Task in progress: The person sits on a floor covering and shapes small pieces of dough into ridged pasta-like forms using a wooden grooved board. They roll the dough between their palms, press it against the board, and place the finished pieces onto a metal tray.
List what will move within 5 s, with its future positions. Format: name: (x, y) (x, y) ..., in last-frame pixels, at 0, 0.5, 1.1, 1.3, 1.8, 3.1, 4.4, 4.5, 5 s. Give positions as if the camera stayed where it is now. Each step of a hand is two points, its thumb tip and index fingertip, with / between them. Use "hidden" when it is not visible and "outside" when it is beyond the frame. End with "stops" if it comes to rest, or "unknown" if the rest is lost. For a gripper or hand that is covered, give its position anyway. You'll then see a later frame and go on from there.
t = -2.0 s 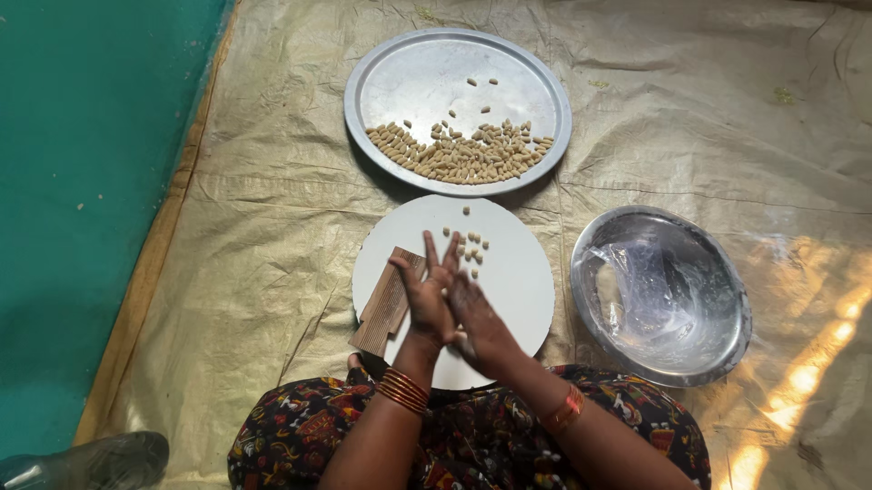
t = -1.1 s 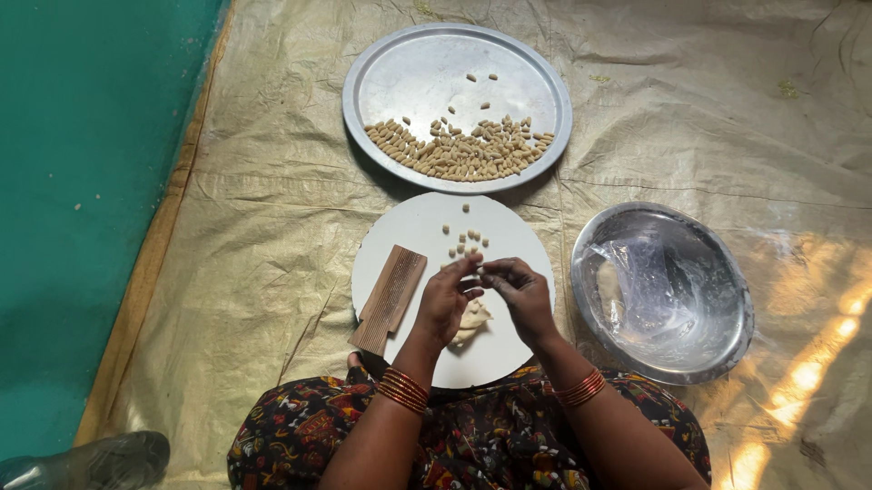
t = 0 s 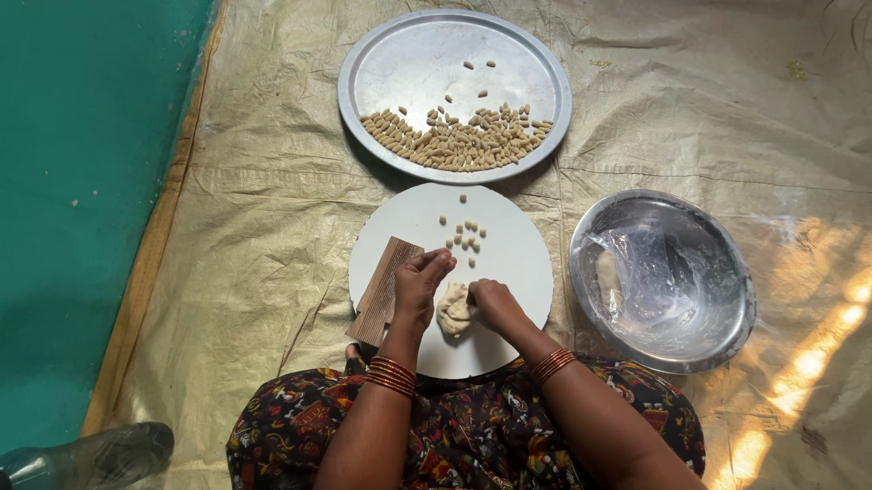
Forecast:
small dough ball: hidden hidden hidden (486, 308) (522, 279) (505, 293) hidden hidden hidden
left hand: (444, 257)/(445, 252) (429, 247)/(421, 237) (470, 323)/(472, 301) (469, 321)/(469, 297) (478, 388)/(465, 385) (471, 407)/(464, 398) (380, 243)/(431, 221) (363, 241)/(410, 216) (361, 248)/(396, 227)
right hand: (475, 306)/(475, 306) (477, 305)/(487, 295) (488, 310)/(492, 305) (495, 311)/(498, 310) (521, 280)/(520, 278) (504, 291)/(500, 284) (422, 322)/(425, 269) (426, 337)/(418, 281) (427, 335)/(422, 278)

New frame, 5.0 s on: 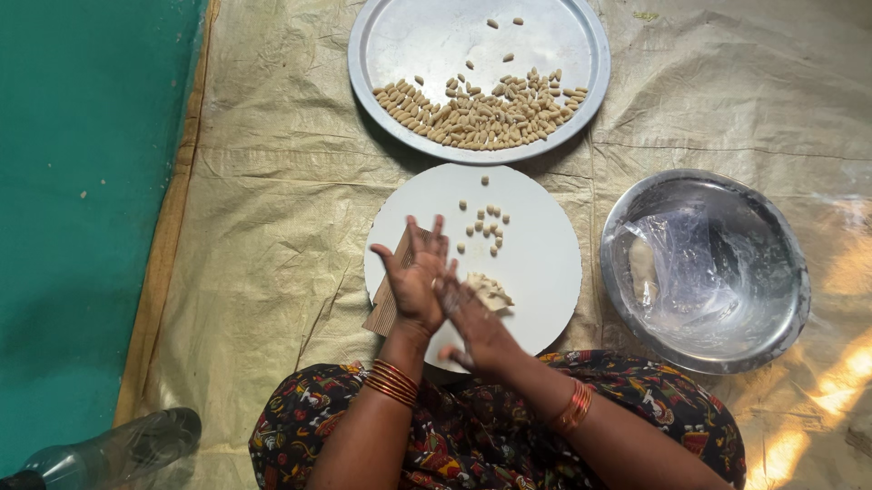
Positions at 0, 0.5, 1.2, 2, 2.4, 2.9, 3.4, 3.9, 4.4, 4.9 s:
large dough lump: (486, 294) (486, 294) (476, 306) (485, 295) (486, 291) (483, 293) (489, 296) (481, 289) (484, 291) (467, 313)
small dough ball: hidden hidden hidden (517, 271) (506, 262) (492, 250) stops
small dough ball: hidden hidden hidden hidden hidden hidden hidden hidden (507, 247) (470, 278)
left hand: (369, 252)/(411, 218) (389, 249)/(434, 219) (397, 244)/(430, 229) (491, 311)/(477, 286) (494, 312)/(477, 286) (494, 311)/(475, 293) (491, 320)/(484, 295) (498, 331)/(488, 277) (501, 322)/(490, 275) (438, 249)/(477, 235)
right hand: (440, 349)/(438, 279) (448, 337)/(451, 260) (478, 297)/(473, 289) (524, 285)/(514, 264) (525, 300)/(523, 295) (509, 279)/(492, 248) (509, 310)/(517, 303) (506, 277)/(508, 278) (509, 253)/(510, 244) (474, 281)/(475, 280)

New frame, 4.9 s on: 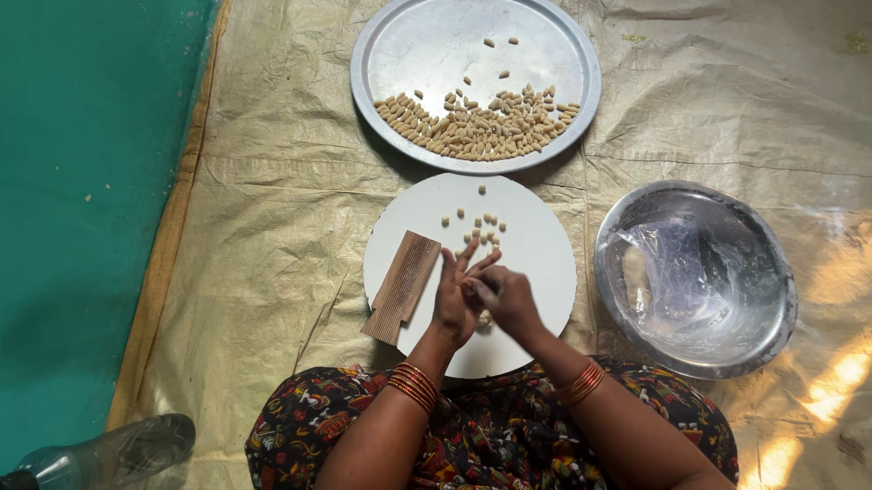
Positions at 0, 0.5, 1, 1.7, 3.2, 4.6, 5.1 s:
large dough lump: (482, 310) (482, 310) (482, 310) (482, 310) (482, 310) (482, 310) (473, 288)
small dough ball: (467, 282) (455, 293) (457, 291) (454, 290) hidden hidden (454, 247)
left hand: (437, 252)/(473, 240) (416, 248)/(456, 232) (408, 246)/(444, 230) (398, 248)/(437, 230) (388, 247)/(429, 223) (470, 248)/(472, 248) (502, 333)/(488, 283)
right hand: (471, 284)/(472, 284) (463, 296)/(468, 292) (465, 294)/(464, 291) (459, 297)/(461, 295) (453, 336)/(444, 267) (497, 275)/(496, 264) (499, 284)/(500, 274)

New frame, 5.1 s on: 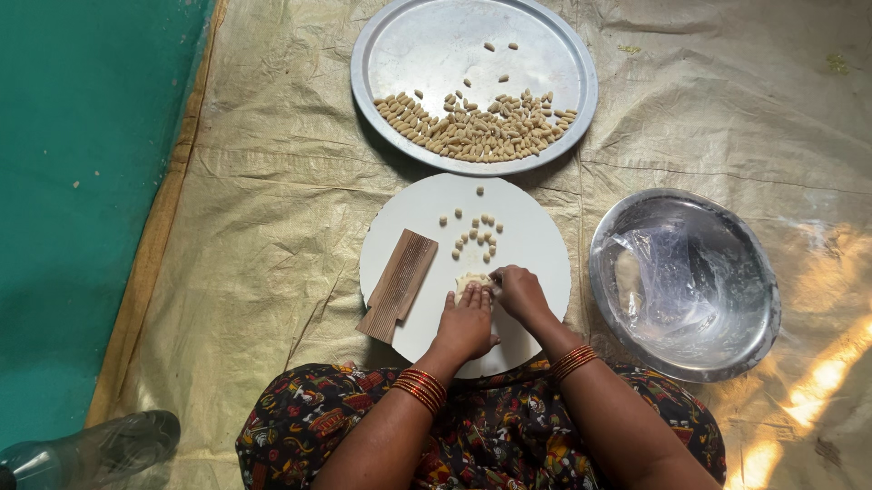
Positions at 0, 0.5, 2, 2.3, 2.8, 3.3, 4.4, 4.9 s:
small dough ball: hidden (492, 283) (463, 288) (472, 279) (487, 266) (479, 255) hidden hidden
left hand: (497, 338)/(484, 289) (494, 339)/(482, 288) (426, 247)/(469, 231) (437, 243)/(466, 232) (482, 262)/(484, 255) (483, 264)/(482, 249) (460, 253)/(460, 231) (390, 244)/(428, 217)
right hand: (495, 289)/(496, 280) (493, 287)/(491, 284) (466, 289)/(468, 279) (466, 286)/(468, 277) (494, 275)/(486, 258) (502, 261)/(501, 258) (479, 269)/(476, 262) (441, 336)/(438, 271)

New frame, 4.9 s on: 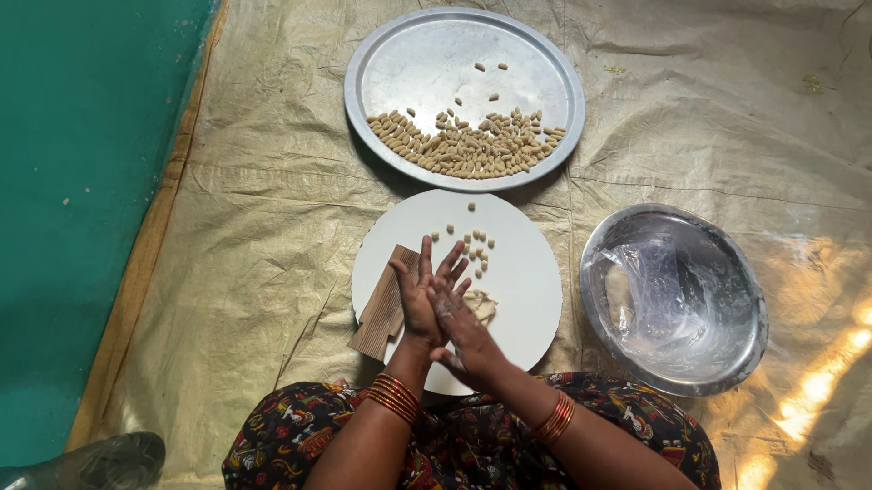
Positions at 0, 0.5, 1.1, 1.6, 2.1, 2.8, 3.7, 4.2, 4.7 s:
left hand: (385, 261)/(423, 234) (379, 261)/(419, 233) (388, 260)/(427, 234) (418, 252)/(425, 244) (485, 338)/(480, 299) (478, 323)/(472, 299) (388, 255)/(434, 230) (380, 258)/(421, 233) (386, 255)/(429, 231)
right hand: (436, 354)/(433, 289) (435, 373)/(429, 296) (445, 351)/(440, 284) (478, 291)/(472, 275) (494, 300)/(496, 299) (482, 296)/(480, 287) (448, 358)/(441, 283) (438, 360)/(438, 287) (446, 354)/(444, 279)

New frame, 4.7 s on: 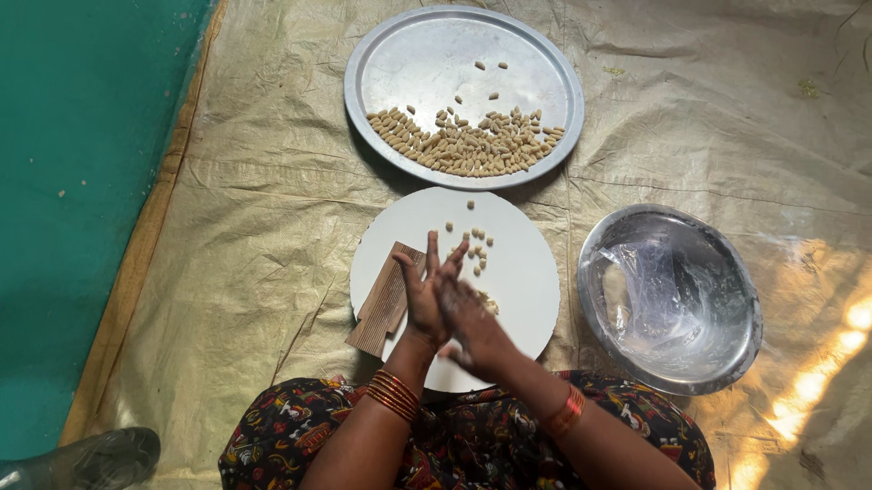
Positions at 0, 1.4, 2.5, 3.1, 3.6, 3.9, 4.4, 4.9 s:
large dough lump: (485, 306) (473, 315) (482, 314) (477, 328) stops
small dough ball: hidden hidden (493, 280) (492, 278) (491, 277) (486, 277) (473, 284) (460, 291)
left hand: (385, 254)/(429, 231) (480, 267)/(470, 258) (485, 292)/(482, 280) (467, 264)/(473, 251) (472, 280)/(476, 262) (476, 275)/(479, 254) (443, 255)/(472, 245) (416, 258)/(467, 242)
right hand: (444, 353)/(443, 279) (499, 312)/(498, 305) (497, 283)/(491, 276) (474, 296)/(471, 286) (498, 284)/(492, 275) (495, 282)/(494, 274) (471, 298)/(465, 291) (465, 297)/(466, 287)

